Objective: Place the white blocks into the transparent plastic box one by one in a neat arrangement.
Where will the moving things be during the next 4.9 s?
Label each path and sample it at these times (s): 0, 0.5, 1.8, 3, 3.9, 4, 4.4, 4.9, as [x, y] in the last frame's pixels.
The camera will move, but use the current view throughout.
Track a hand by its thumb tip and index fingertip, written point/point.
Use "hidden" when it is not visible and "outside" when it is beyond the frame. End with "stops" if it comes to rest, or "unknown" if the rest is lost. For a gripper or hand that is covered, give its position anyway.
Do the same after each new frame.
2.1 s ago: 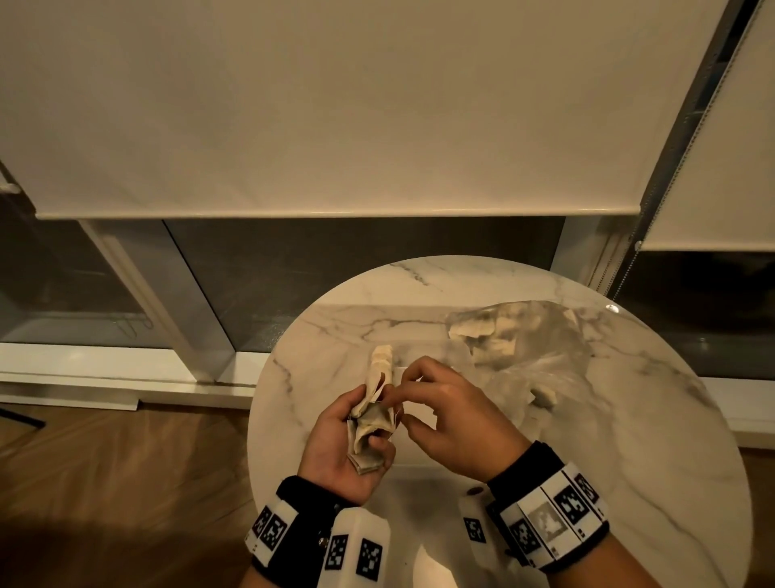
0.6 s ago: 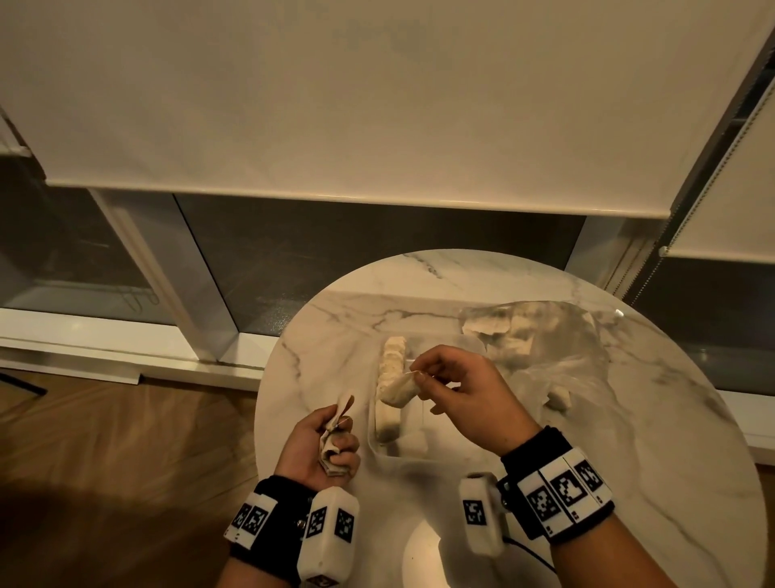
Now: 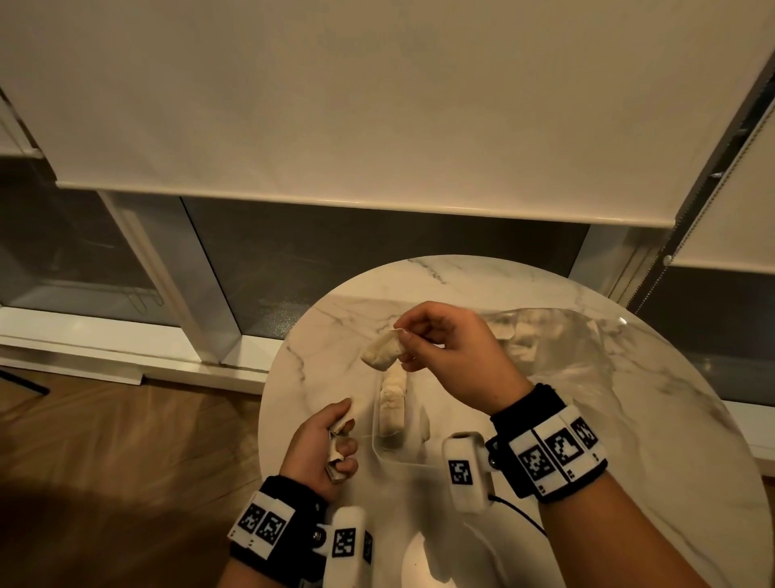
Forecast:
white block: [383, 350] [374, 328] [432, 391] [419, 430] [424, 420] [424, 420] [402, 445] [396, 444]
white block: [338, 452] hidden hidden [306, 458] [312, 460] stops
left hand: [350, 402]/[349, 417] [414, 428]/[392, 400] [417, 408]/[428, 412] [315, 415]/[307, 437] stops
right hand: [404, 334]/[397, 333] [399, 311]/[389, 307] [432, 364]/[408, 382] [397, 424]/[400, 418] [430, 400]/[414, 400] [428, 409]/[416, 406] [409, 436]/[400, 428] [397, 434]/[392, 426]

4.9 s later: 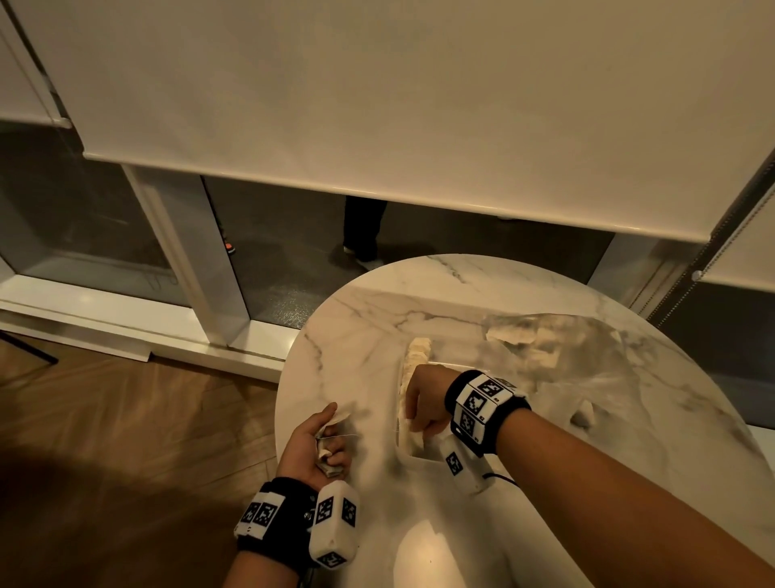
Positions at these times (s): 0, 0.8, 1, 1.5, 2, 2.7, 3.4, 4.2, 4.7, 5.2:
white block: hidden hidden hidden [424, 393] [463, 413] [450, 426] [417, 449] stops
white block: [328, 452] [325, 453] [325, 453] [398, 435] hidden hidden hidden hidden [371, 440] [404, 451]
left hand: [337, 406]/[329, 430] [327, 409]/[337, 408] [330, 420]/[341, 405] [423, 400]/[429, 378] [467, 428]/[460, 392] [395, 413]/[390, 417] [402, 428]/[398, 434] [405, 426]/[399, 437] [379, 385]/[400, 399] [406, 373]/[432, 380]
right hand: [416, 430]/[411, 421] [424, 430]/[413, 433] [432, 414]/[418, 415] [477, 377]/[466, 395] [474, 394]/[472, 404] [457, 407]/[460, 415] [420, 432]/[421, 433] [426, 454]/[433, 440] [420, 408]/[424, 409] [421, 453]/[422, 417]

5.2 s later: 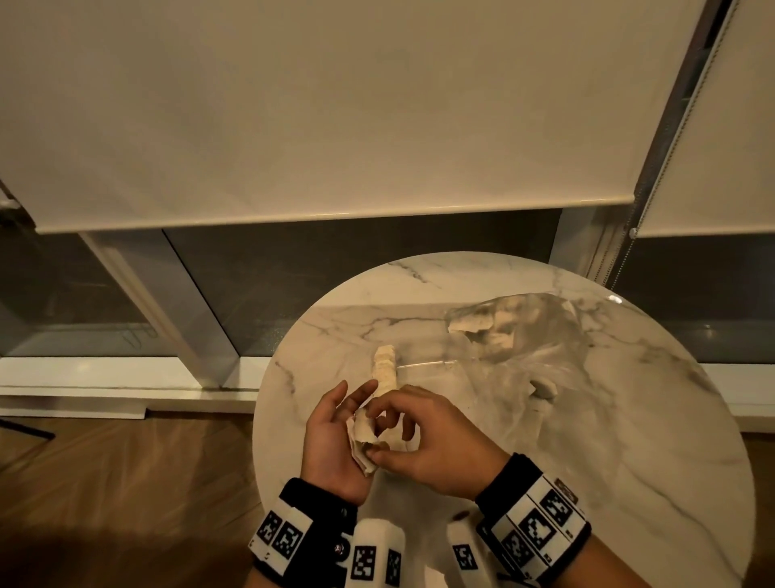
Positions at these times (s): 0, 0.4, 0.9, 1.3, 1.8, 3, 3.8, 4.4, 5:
white block: [364, 429] [382, 433] [367, 422] [397, 383] [403, 364] [402, 355] stops
white block: [361, 456] [364, 446] [347, 441] hidden hidden hidden [369, 414] [406, 371] [402, 369]
left hand: [351, 381]/[381, 383] [361, 378]/[388, 384] [343, 381]/[367, 384] [365, 412]/[354, 406] [371, 431]/[365, 418] [335, 396]/[349, 411] [318, 371]/[376, 373] [375, 429]/[366, 405] [377, 438]/[368, 410]
right hand: [369, 454]/[367, 420] [383, 414]/[379, 414] [379, 435]/[375, 424] [403, 376]/[405, 369] [405, 356]/[402, 356] [402, 331]/[405, 330] [360, 414]/[368, 416] [408, 366]/[410, 368] [405, 369]/[409, 366]

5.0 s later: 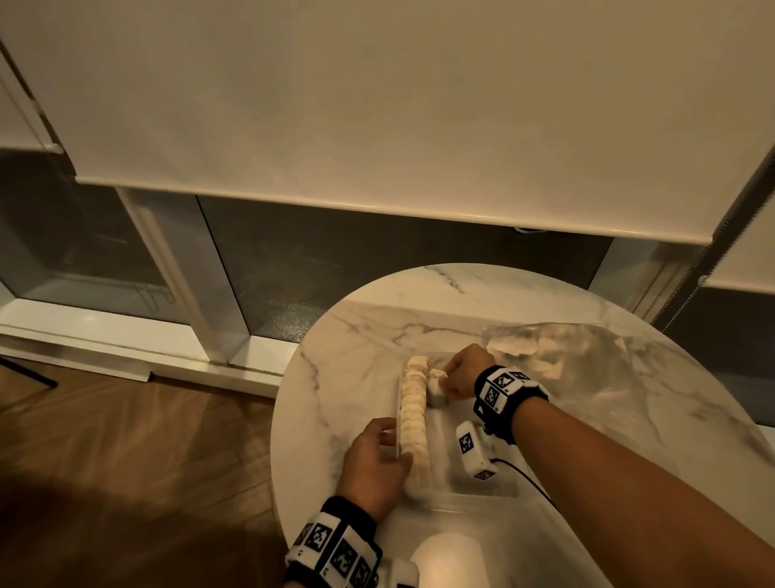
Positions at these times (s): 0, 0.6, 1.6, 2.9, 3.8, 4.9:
clear plastic bag of white blocks: [572, 373] [572, 373] [584, 397] [580, 374] [578, 372] [604, 370]
left hand: [409, 455]/[403, 424] [406, 450]/[400, 422] [566, 435]/[556, 404] [564, 455]/[608, 385] [565, 468]/[610, 392] [550, 409]/[589, 424]
right hand: [439, 383]/[444, 381] [448, 366]/[455, 364] [619, 474]/[585, 436] [539, 423]/[541, 412] [578, 387]/[581, 372] [674, 426]/[650, 439]

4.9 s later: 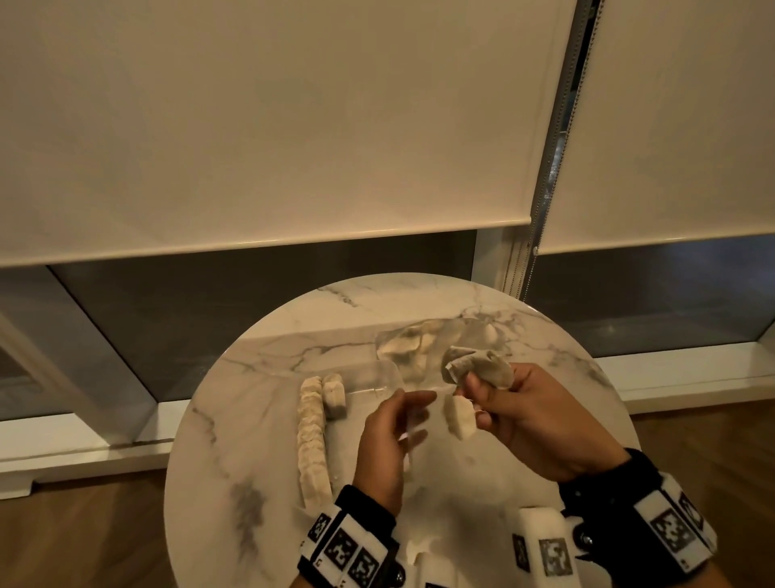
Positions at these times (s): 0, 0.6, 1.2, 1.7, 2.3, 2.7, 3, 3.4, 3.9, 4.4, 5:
white block: [482, 366] [408, 426] [373, 429] [352, 398] [338, 366] [359, 391] stops
white block: hidden hidden hidden [353, 416] [306, 406] [271, 422] [271, 422] [273, 422] [275, 421] [313, 409] [328, 401]
white block: [460, 416] [405, 467] [380, 463] [359, 465] [300, 456] [272, 464] [273, 465] [274, 466] [276, 467] [312, 467] [309, 470]
left hand: [406, 396]/[438, 399] [402, 398]/[424, 401] [372, 410]/[392, 410] [358, 416]/[363, 400] [287, 413]/[306, 404] [257, 420]/[274, 414] [258, 420]/[275, 414] [261, 420]/[277, 415] [262, 418]/[276, 412] [308, 416]/[319, 405] [298, 411]/[314, 408]
right hand: [470, 384]/[459, 400] [397, 433]/[410, 453] [395, 420]/[402, 411] [385, 373]/[390, 378] [350, 347]/[350, 344] [379, 383]/[372, 381] [386, 380]/[377, 379] [375, 363]/[368, 367] [374, 356]/[360, 351] [317, 392]/[326, 398] [335, 388]/[340, 388]

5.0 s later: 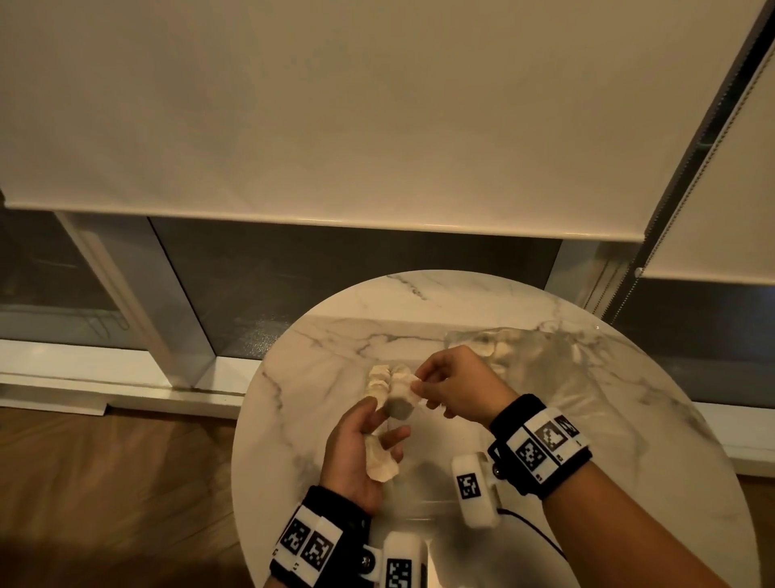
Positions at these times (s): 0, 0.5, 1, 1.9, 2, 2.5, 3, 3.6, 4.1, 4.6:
white block: [380, 461] [343, 456] [335, 457] [373, 441] [376, 438] [404, 393] [401, 404] [401, 405] stops
left hand: [377, 399]/[389, 399] [339, 408]/[349, 414] [335, 409]/[339, 410] [361, 396]/[375, 396] [365, 398]/[376, 396] [349, 427]/[348, 421] [364, 441]/[357, 432] [364, 440]/[358, 432] [373, 429]/[367, 416] [546, 480]/[543, 466]
right hand: [415, 383]/[419, 384] [412, 401]/[409, 396] [406, 389]/[404, 386] [387, 459]/[391, 449] [389, 450]/[392, 444] [409, 387]/[411, 390] [402, 401]/[404, 393] [407, 398]/[408, 395] [445, 358]/[447, 358] [600, 481]/[570, 483]

